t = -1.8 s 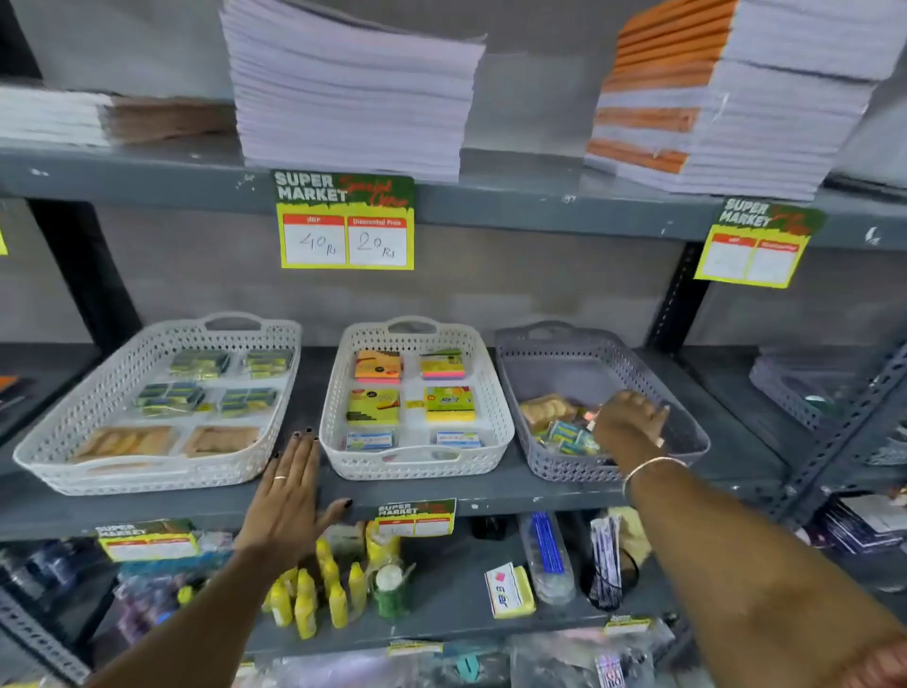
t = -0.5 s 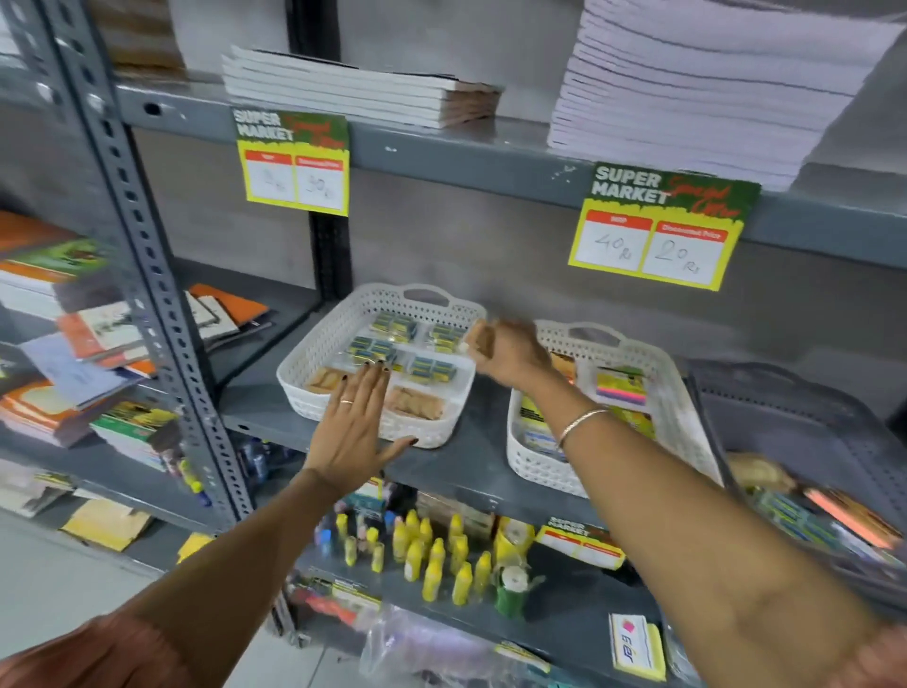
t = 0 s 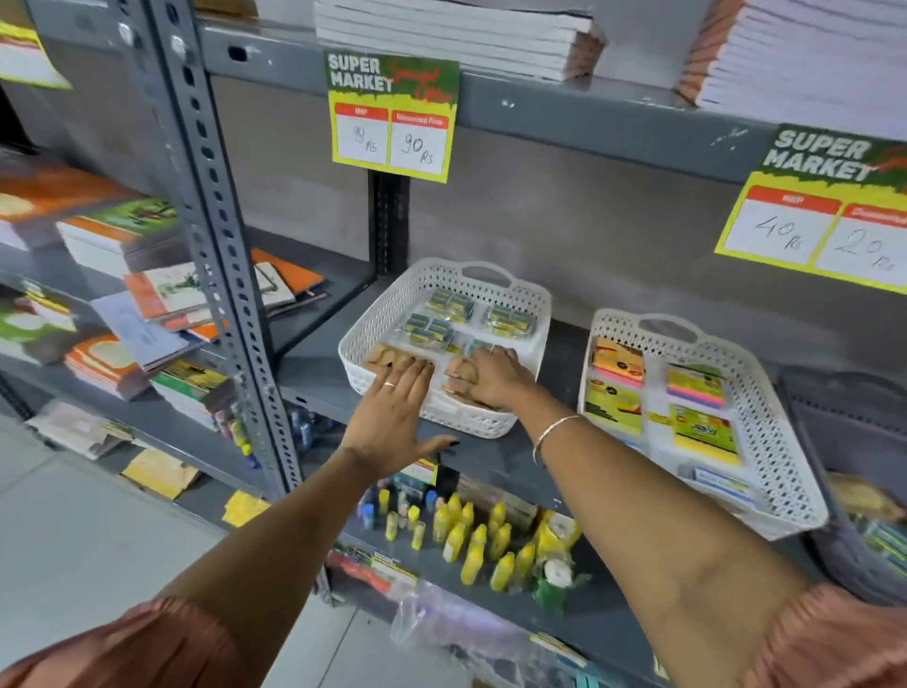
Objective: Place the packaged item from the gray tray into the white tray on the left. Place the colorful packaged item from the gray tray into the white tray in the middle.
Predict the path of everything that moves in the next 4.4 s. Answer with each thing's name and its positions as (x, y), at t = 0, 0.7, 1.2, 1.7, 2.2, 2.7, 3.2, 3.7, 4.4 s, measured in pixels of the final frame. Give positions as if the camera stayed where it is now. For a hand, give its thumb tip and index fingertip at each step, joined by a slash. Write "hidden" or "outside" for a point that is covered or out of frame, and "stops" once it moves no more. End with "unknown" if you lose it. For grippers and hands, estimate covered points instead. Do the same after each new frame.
tan packet with yellow ovals: (864, 496) (864, 496) (864, 496) (832, 470) (646, 300) (393, 336) (390, 351) stops
left hand: (456, 433)/(421, 366) (634, 479)/(594, 404) (651, 499)/(596, 425) (647, 498)/(595, 426) (520, 405)/(481, 343) (375, 389)/(351, 340) (376, 393)/(347, 338) (546, 425)/(514, 362) (588, 509)/(548, 437)
right hand: (449, 386)/(475, 361) (767, 408)/(790, 379) (877, 506)/(906, 484) (830, 486)/(829, 449) (633, 311)/(649, 299) (379, 354)/(399, 333) (385, 363)/(403, 323) (641, 340)/(655, 314) (902, 568)/outside

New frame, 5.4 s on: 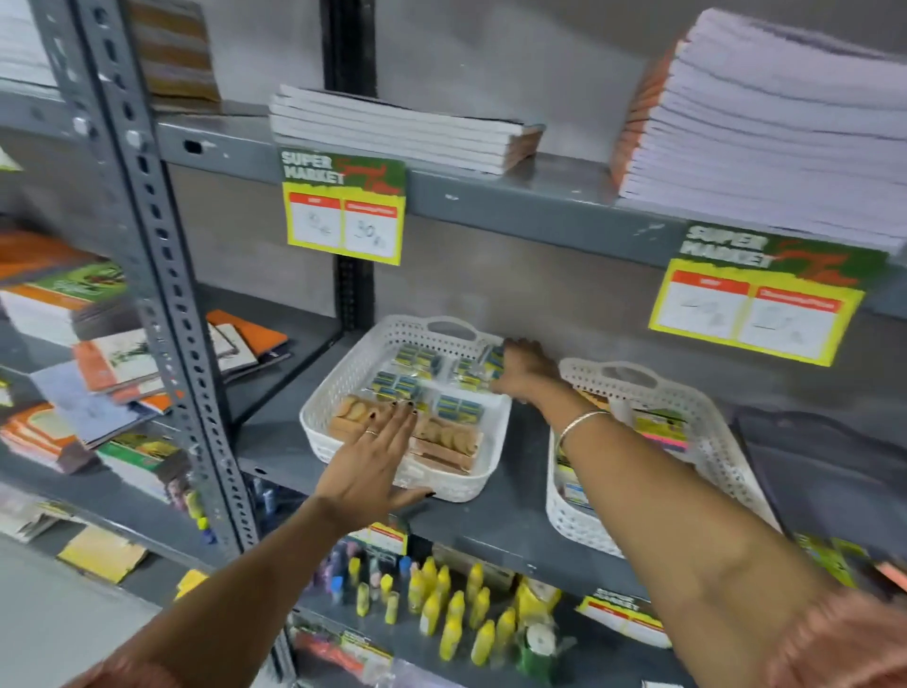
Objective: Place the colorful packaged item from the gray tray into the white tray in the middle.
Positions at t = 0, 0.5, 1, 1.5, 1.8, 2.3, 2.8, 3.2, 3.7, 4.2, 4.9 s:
clear pack of green and blue erasers: (492, 365) (446, 401) (461, 406) stops
clear plastic box with blue label: hidden hidden hidden hidden (873, 563) (740, 466) (685, 520) (700, 530) stops
orange sticky note pack: (893, 575) (893, 575) (893, 575) (893, 575) (893, 575) (893, 575) (893, 575) (894, 569) (894, 561) (895, 553) (661, 469)
left hand: (432, 484)/(400, 429) (436, 486)/(411, 407) (444, 481)/(412, 416) (559, 570)/(514, 497) (560, 568)/(503, 506) (558, 567)/(501, 512) (557, 566)/(501, 509) (558, 565)/(503, 508) (557, 562)/(500, 510) (559, 563)/(504, 507) (554, 559)/(500, 513)
right hand: (491, 384)/(506, 349) (450, 419)/(455, 399) (551, 384)/(564, 358) (828, 548)/(832, 521) (859, 606)/(837, 588) (726, 486)/(743, 467) (694, 535)/(697, 513) (891, 569)/outside (863, 562)/outside (881, 545)/outside (647, 466)/(699, 447)

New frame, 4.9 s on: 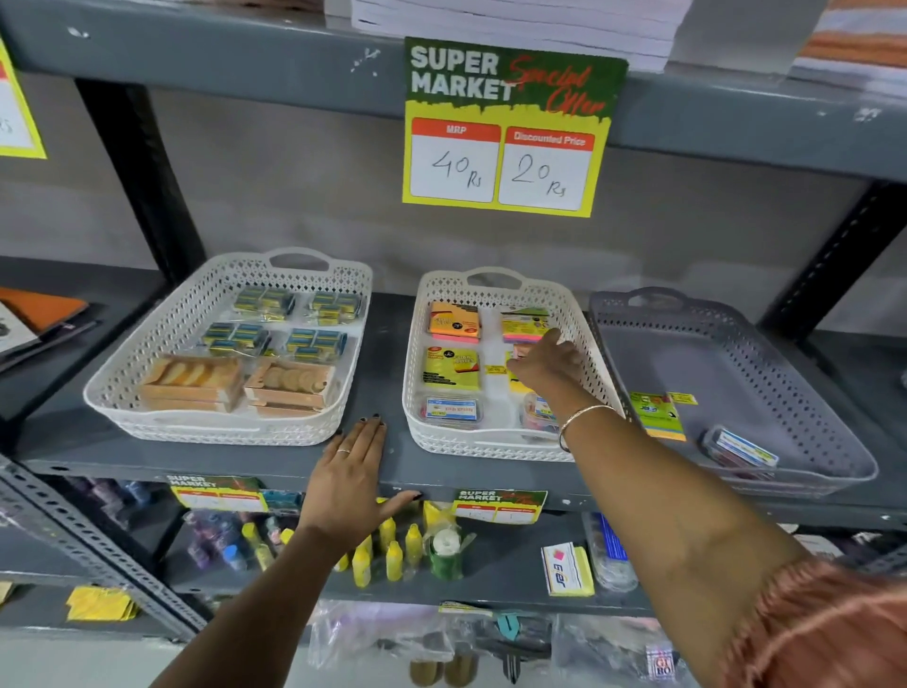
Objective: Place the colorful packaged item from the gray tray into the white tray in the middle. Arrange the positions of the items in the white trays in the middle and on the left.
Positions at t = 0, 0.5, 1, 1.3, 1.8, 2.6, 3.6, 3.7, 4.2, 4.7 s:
green sticky note pack: (656, 416) (650, 411) (644, 407) (643, 402) (511, 305) (436, 370) (444, 369) stops
clear plastic box with blue label: (741, 451) (741, 451) (741, 451) (741, 451) (741, 451) (741, 451) (690, 437) (668, 377) (443, 397) (453, 401)
left hand: (417, 475)/(368, 444) (418, 474)/(369, 441) (420, 476)/(368, 441) (419, 475)/(369, 441) (420, 477)/(373, 429) (418, 480)/(373, 438) (418, 484)/(371, 439) (417, 487)/(373, 435) (417, 485)/(374, 433) (423, 478)/(383, 416)
right hand: (509, 365)/(555, 337) (559, 317)/(604, 298) (648, 401)/(673, 387) (654, 397)/(682, 385) (494, 309)/(550, 286) (451, 341)/(489, 322) (697, 413)/(713, 393) (669, 382)/(688, 360) (438, 407)/(434, 377) (450, 387)/(455, 347)

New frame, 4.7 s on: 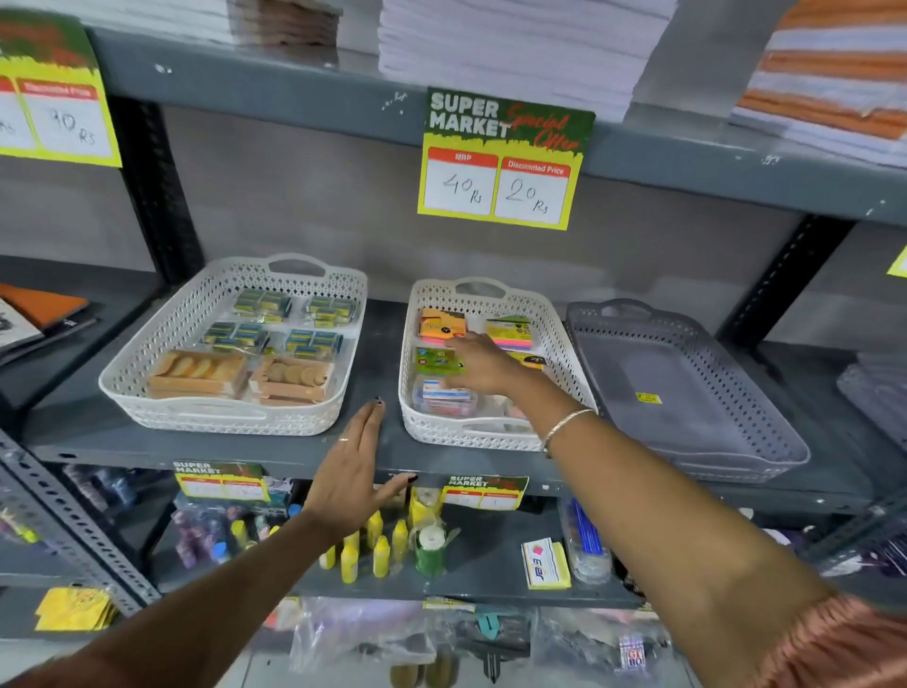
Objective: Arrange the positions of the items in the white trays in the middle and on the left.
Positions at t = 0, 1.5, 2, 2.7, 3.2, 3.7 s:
tan wooden-look packet: (293, 377) (293, 377) (293, 377) (278, 377) (317, 392) (317, 392)
tan packet with yellow ovals: (198, 372) (198, 372) (198, 372) (213, 381) (221, 386) (221, 386)
orange sticky note pack: (530, 363) (510, 369) stops
clear pack of green and blue erasers: (235, 336) (235, 336) (235, 336) (235, 336) (253, 342) (251, 345)
right hand: (441, 383)/(446, 347) (520, 395)/(509, 347) (378, 309)/(385, 259) (281, 404)/(278, 357) (313, 359)/(311, 332) (307, 366)/(306, 334)

